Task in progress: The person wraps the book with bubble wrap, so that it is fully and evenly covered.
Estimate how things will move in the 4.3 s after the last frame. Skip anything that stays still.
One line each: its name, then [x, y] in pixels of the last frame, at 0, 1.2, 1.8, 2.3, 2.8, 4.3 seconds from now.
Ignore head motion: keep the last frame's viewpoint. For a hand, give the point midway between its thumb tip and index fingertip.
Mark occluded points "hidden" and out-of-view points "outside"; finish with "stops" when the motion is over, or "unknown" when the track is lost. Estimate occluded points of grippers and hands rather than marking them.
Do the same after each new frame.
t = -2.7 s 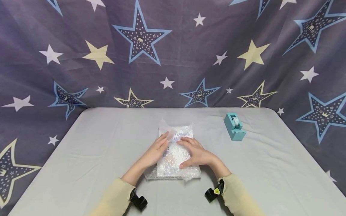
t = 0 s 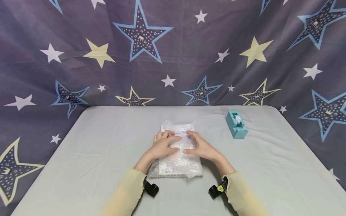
right hand: [182, 141] [224, 122] [244, 121] [241, 125] stops

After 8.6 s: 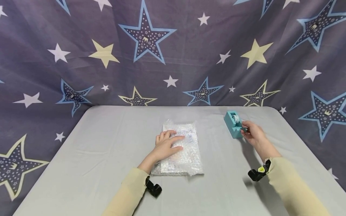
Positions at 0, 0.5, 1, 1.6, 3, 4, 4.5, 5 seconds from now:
right hand: [238, 122] [239, 124] [241, 127] [239, 129] [243, 131] [239, 140] [242, 141] [238, 131]

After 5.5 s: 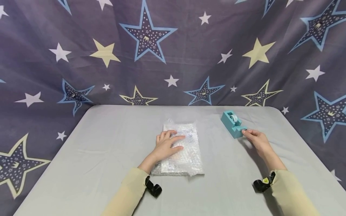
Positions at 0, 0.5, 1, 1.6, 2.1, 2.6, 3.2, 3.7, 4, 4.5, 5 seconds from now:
strip of clear tape: hidden hidden hidden hidden [244, 136] [246, 140] [226, 142] [213, 139] [205, 138] [192, 141] [189, 140]
right hand: [239, 131] [238, 132] [239, 132] [239, 132] [241, 135] [241, 138] [222, 143] [210, 141] [202, 140] [191, 142] [187, 141]

